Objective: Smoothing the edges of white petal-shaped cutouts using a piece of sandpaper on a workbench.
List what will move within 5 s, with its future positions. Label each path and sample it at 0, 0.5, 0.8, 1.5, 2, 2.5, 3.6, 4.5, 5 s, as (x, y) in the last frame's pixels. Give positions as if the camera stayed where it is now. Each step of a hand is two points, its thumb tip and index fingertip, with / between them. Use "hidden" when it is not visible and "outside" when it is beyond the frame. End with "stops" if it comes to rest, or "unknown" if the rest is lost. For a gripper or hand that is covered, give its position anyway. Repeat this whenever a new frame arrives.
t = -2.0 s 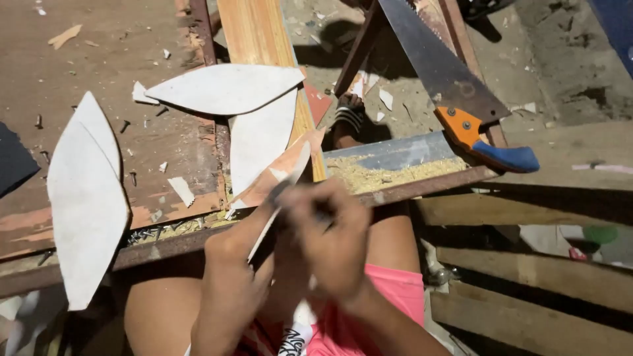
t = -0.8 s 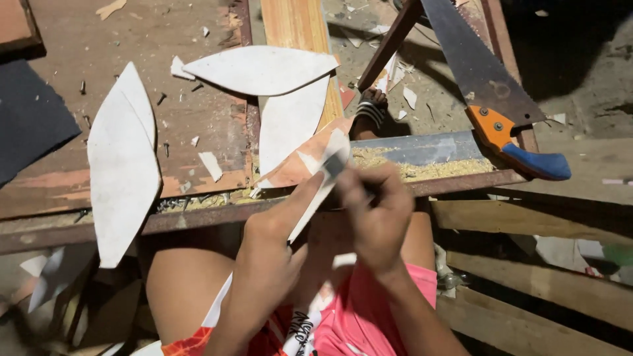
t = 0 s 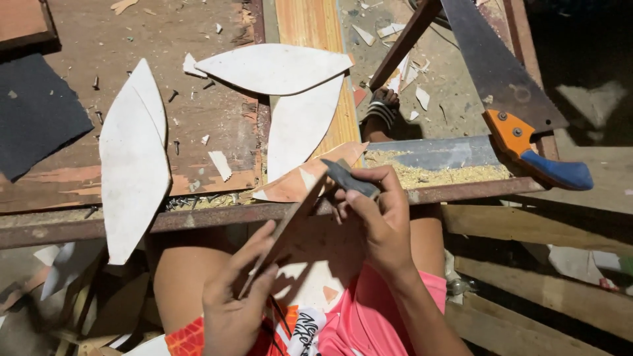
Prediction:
small folded dark sandpaper: (349, 180) (346, 179) (332, 208) (348, 189) (363, 207) (347, 200) (337, 207) (284, 331) (300, 326)
white petal cutout with brown back: (285, 232) (307, 229) (306, 232) (311, 228) (303, 240) (307, 253) (308, 268) (324, 249) (321, 256)
left hand: (273, 270)/(274, 243) (274, 286)/(295, 236) (279, 273)/(298, 236) (280, 279)/(300, 238) (293, 269)/(283, 227) (292, 272)/(275, 313) (299, 270)/(291, 316) (301, 276)/(315, 311) (300, 276)/(300, 344)
right hand: (349, 193)/(356, 179) (349, 196)/(350, 154) (335, 225)/(323, 193) (344, 203)/(342, 169) (358, 226)/(362, 190) (347, 210)/(341, 183) (341, 220)/(340, 188) (302, 341)/(283, 308) (327, 340)/(313, 349)

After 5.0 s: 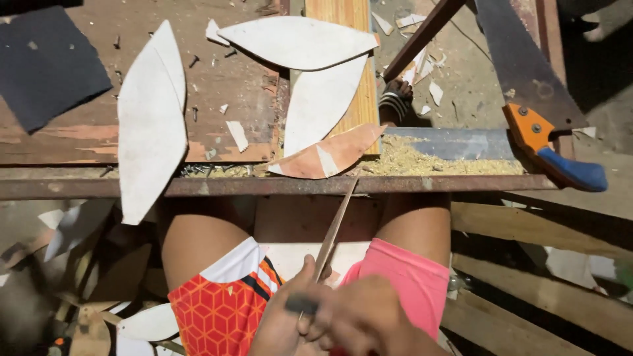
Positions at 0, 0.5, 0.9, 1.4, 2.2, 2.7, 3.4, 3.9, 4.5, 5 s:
small folded dark sandpaper: (303, 305) (338, 223) (363, 169) (409, 169) (352, 176) (318, 215) (272, 277) (271, 327) (350, 227) (351, 220)
white petal cutout with brown back: (330, 237) (324, 254) (324, 242) (317, 241) (299, 238) (297, 241) (301, 230) (310, 238) (172, 114) (172, 114)
left hand: (308, 255)/(305, 320) (309, 256)/(333, 281) (308, 253)/(319, 279) (299, 257)/(316, 270) (285, 251)/(303, 239) (284, 252)/(303, 243) (279, 250)/(273, 307) (282, 259)/(302, 241) (255, 181)/(208, 149) (305, 185)/(299, 178)
right hand: (329, 320)/(315, 328) (358, 232)/(346, 207) (371, 170)/(364, 149) (411, 176)/(411, 153) (358, 182)/(351, 158) (324, 224)/(310, 194) (291, 284)/(281, 250) (288, 334)/(271, 309) (350, 230)/(345, 210) (352, 222)/(346, 208)

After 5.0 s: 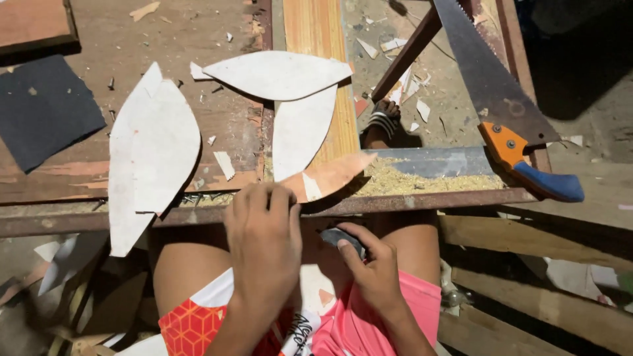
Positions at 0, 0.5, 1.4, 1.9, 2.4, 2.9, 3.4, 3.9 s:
small folded dark sandpaper: (342, 240) (357, 236) (408, 238) (398, 225) (394, 224) (400, 222) (392, 186) (358, 200)
white petal cutout: (302, 129) (302, 129) (302, 129) (302, 129) (301, 123) (311, 199) (306, 260) (306, 292)
curved orange offcut: (321, 180) (320, 183) (335, 230) hidden hidden hidden hidden hidden
white petal cutout with orange tip: (278, 75) (278, 75) (278, 75) (278, 75) (276, 72) (213, 75) stops
left hand: (295, 208)/(289, 201) (285, 218)/(275, 188) (279, 228)/(271, 249) (285, 226)/(268, 256) (302, 161)/(283, 154) (267, 236)/(268, 226) (293, 281)/(283, 275) (311, 299)/(318, 261)
right hand: (343, 242)/(338, 228) (357, 234)/(355, 223) (388, 231)/(388, 230) (407, 230)/(402, 212) (403, 227)/(398, 211) (399, 228)/(404, 209) (394, 196)/(392, 168) (374, 225)/(364, 193)

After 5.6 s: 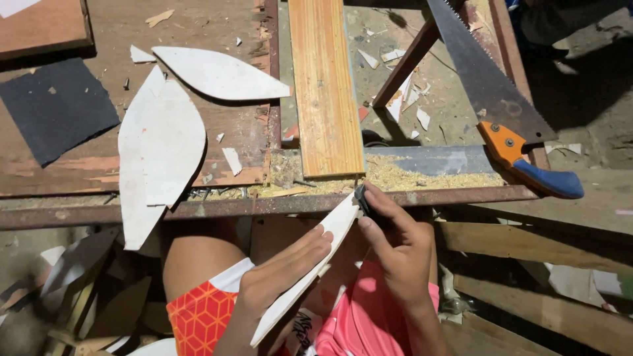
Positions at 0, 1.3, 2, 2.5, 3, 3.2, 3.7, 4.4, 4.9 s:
small folded dark sandpaper: (364, 202) (319, 299) (317, 308) (357, 232) (377, 260) (383, 269) (326, 294) (352, 237) (414, 213)
white petal cutout: (309, 267) (325, 244) (338, 242) (340, 259) (339, 250) (334, 249) (339, 246) (335, 247) (290, 248)
left hand: (316, 271)/(333, 242) (329, 302)/(334, 226) (318, 280)/(343, 228) (321, 270)/(346, 231) (341, 276)/(340, 224) (319, 280)/(339, 224) (320, 294)/(337, 223) (335, 281)/(337, 221) (299, 251)/(285, 201)
right hand: (361, 219)/(364, 193) (388, 273)/(370, 253) (354, 297)/(347, 294) (372, 261)/(363, 242) (348, 277)/(351, 241) (387, 290)/(385, 268) (359, 264)/(359, 243) (361, 274)/(363, 256) (435, 222)/(435, 212)

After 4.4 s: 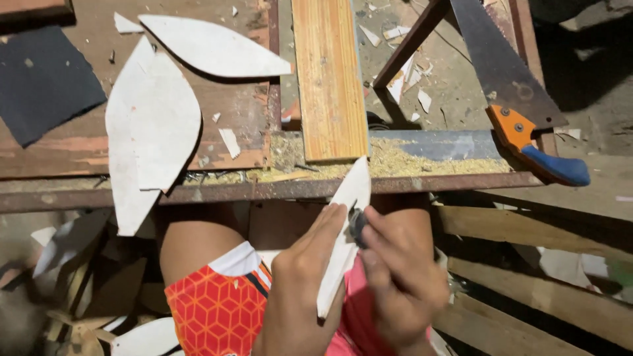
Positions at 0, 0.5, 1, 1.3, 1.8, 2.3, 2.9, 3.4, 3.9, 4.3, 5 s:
small folded dark sandpaper: (358, 225) (424, 202) (427, 221) (380, 201) (339, 192) (349, 179) (351, 196) (338, 214) (333, 218) (348, 189) (349, 180)
white petal cutout: (343, 237) (294, 238) (283, 253) (292, 253) (290, 256) (287, 250) (292, 251) (289, 257) (283, 262) (288, 254) (287, 255)
left hand: (342, 272)/(345, 210) (305, 240)/(289, 187) (287, 268)/(277, 233) (280, 275)/(293, 248) (282, 275)/(296, 245) (274, 274)/(287, 242) (277, 276)/(296, 247) (280, 271)/(297, 246) (280, 274)/(288, 248) (283, 273)/(287, 244) (288, 271)/(286, 243)
right hand: (367, 263)/(369, 245) (446, 211)/(446, 201) (436, 221)/(444, 201) (382, 214)/(394, 180) (357, 223)/(348, 194) (354, 201)/(350, 177) (359, 191)/(355, 168) (338, 202)/(339, 187) (328, 223)/(337, 186) (347, 193)/(349, 171) (365, 178)/(348, 164)

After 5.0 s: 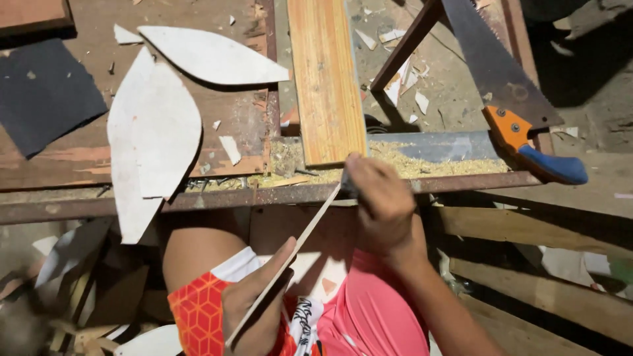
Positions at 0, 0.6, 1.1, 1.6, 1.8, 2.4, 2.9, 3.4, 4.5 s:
small folded dark sandpaper: (348, 185) (406, 194) (378, 203) (361, 232) (373, 202) (370, 202) (358, 233) (368, 204) hidden
white petal cutout: (288, 260) (301, 252) (301, 269) (301, 252) (298, 255) (298, 267) (325, 263) stops
left hand: (289, 276)/(287, 249) (282, 273)/(269, 254) (283, 279)/(279, 273) (286, 261)/(278, 256) (289, 261)/(278, 258) (302, 269)/(298, 264) (314, 277)/(327, 243) (320, 275)/(332, 244) (320, 274)/(336, 241)
right hand: (364, 182)/(347, 169) (396, 198)/(392, 181) (376, 209)/(369, 206) (359, 227)/(359, 228) (365, 217)/(367, 227) (363, 208)/(363, 199) (376, 247)/(369, 215) (380, 230)/(376, 201) (394, 237)/(372, 208)

